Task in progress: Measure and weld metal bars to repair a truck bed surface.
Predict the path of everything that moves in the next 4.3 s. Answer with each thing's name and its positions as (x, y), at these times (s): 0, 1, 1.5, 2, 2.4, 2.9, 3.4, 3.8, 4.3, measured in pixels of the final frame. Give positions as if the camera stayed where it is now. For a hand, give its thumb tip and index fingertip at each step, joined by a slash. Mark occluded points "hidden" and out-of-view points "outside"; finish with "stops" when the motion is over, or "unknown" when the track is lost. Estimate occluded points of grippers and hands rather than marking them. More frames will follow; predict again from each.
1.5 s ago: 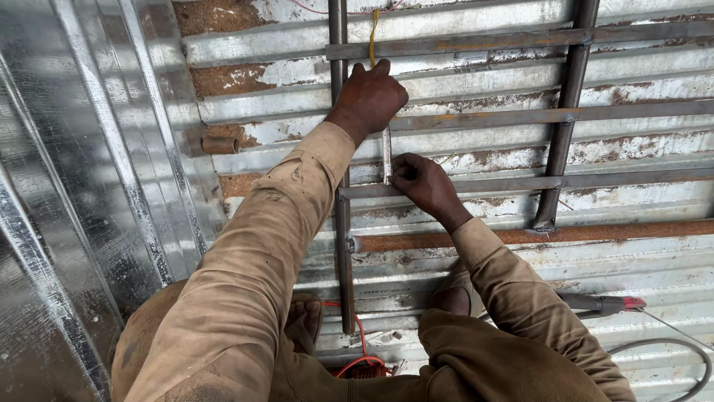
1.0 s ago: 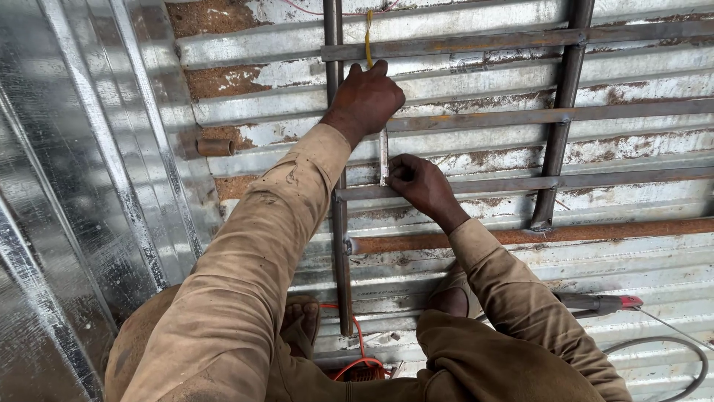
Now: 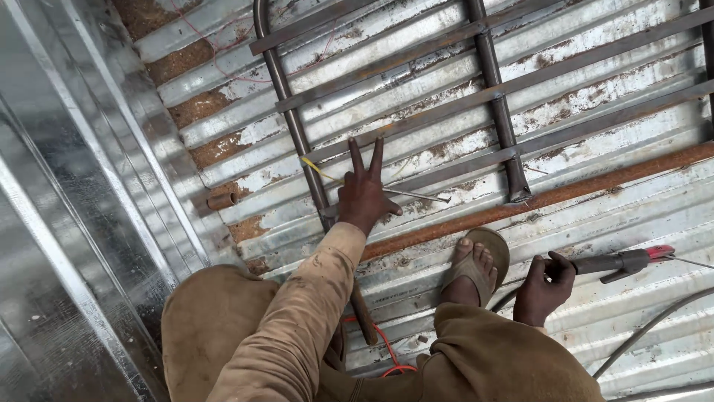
red and black welding electrode holder: (616, 262) (621, 247) (426, 220) (389, 230) (369, 225) (375, 223) stops
left hand: (398, 219)/(378, 138) (373, 188)/(378, 129) (379, 185)/(374, 131) (378, 181)/(379, 131) (380, 181)/(378, 132) (379, 178)/(378, 130) stops
right hand: (536, 261)/(544, 256) (559, 274)/(569, 266) (476, 239)/(470, 214) (440, 227)/(432, 207) (420, 220)/(411, 203) (429, 218)/(418, 200) (432, 219)/(420, 201) stops

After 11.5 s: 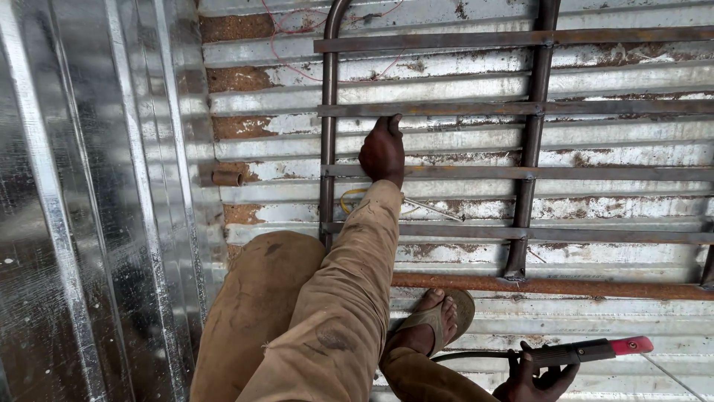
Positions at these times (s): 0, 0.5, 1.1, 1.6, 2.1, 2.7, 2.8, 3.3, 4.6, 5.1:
yellow tape measure: (357, 202) (357, 202) (357, 202) (357, 202) (357, 202) (357, 202) (357, 202) (357, 202) (389, 201) (391, 201)
red and black welding electrode holder: (586, 352) (519, 268) (411, 186) (406, 184) (406, 183) (409, 181) (410, 181) (410, 178) hidden hidden
left hand: (397, 115)/(395, 122) (392, 115)/(389, 135) (389, 115)/(388, 129) (390, 113)/(388, 131) (391, 112)/(389, 134) (392, 111)/(387, 132) (393, 112)/(387, 132) (391, 112)/(388, 132) (390, 212)/(389, 190) (388, 182)/(392, 191)
right hand: (527, 350)/(579, 350) (524, 304)/(544, 273) (455, 187)/(451, 165) (445, 180)/(439, 165) (447, 182)/(439, 164) (448, 180)/(444, 162) stops

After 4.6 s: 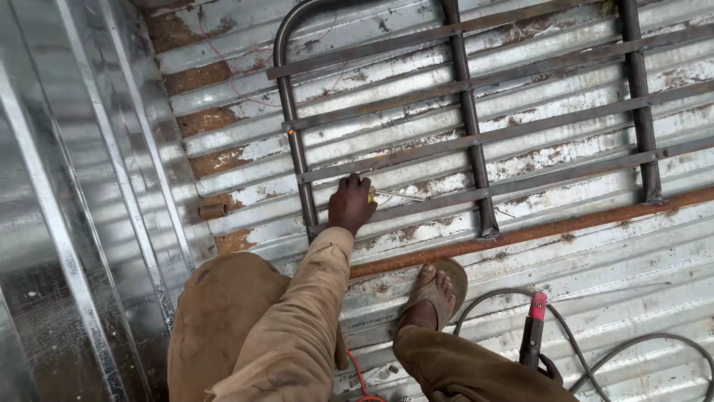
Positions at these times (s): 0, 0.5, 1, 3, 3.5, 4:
yellow tape measure: (369, 197) (366, 198) (349, 191) (371, 261) (348, 156) (338, 126)
red and black welding electrode holder: hidden hidden (499, 305) (568, 378) (559, 224) (455, 186)
left hand: (372, 204)/(366, 185) (364, 178)/(370, 186) (346, 172)/(356, 180) (357, 244)/(367, 251) (338, 145)/(345, 156) (333, 123)/(336, 142)

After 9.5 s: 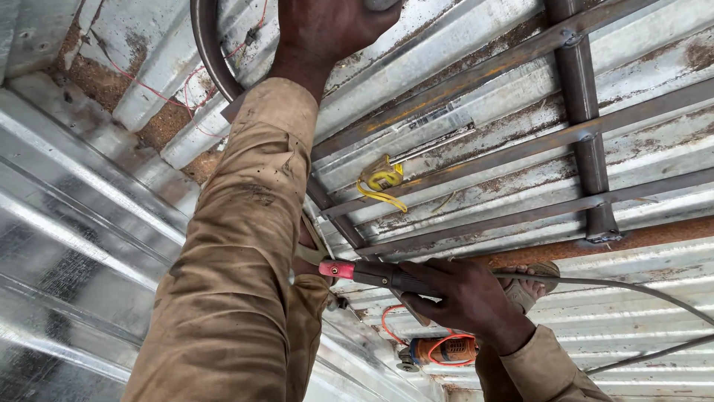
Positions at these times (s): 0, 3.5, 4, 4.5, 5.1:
red and black welding electrode holder: (379, 275) (348, 245) (356, 286) (468, 384) (470, 360)
right hand: (409, 301)/(402, 264) (384, 264)/(377, 232) (393, 302)/(386, 266) outside outside/(474, 397)

